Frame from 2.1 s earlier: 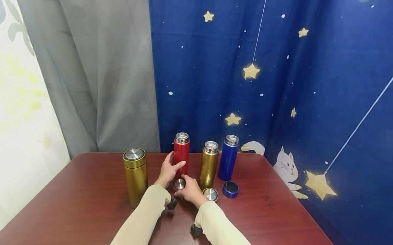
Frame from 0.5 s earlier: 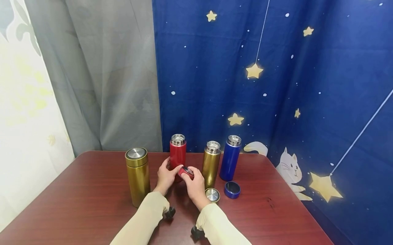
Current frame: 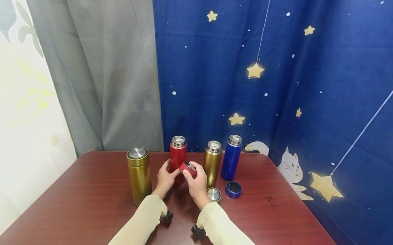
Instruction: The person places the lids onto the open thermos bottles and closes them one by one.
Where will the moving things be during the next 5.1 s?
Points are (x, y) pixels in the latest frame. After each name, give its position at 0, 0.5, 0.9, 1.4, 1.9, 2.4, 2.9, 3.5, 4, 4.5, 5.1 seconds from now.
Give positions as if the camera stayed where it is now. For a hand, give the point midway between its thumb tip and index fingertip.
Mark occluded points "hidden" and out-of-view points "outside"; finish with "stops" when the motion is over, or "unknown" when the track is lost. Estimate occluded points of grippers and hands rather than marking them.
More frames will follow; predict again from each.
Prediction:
red thermos lid with steel top: (189, 169) (191, 163) (192, 158) (190, 147) (185, 142) (182, 141) (179, 143) stops
right hand: (184, 167) (186, 160) (188, 155) (186, 144) (180, 139) (176, 137) (172, 140) (174, 142) stops

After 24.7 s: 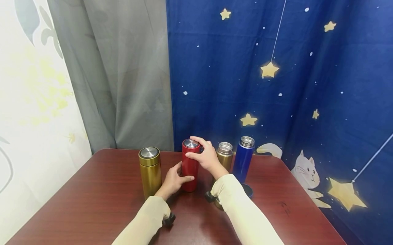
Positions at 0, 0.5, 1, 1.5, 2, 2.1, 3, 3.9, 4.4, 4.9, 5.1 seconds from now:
left hand: (187, 169) (188, 169) (188, 169) (187, 168) (187, 168) (187, 168) (183, 171) (188, 172) (200, 169) (208, 164) (210, 164)
right hand: (185, 146) (184, 145) (185, 144) (185, 145) (186, 145) (188, 146) (195, 164) (209, 185) (213, 188) (211, 195) (212, 199)

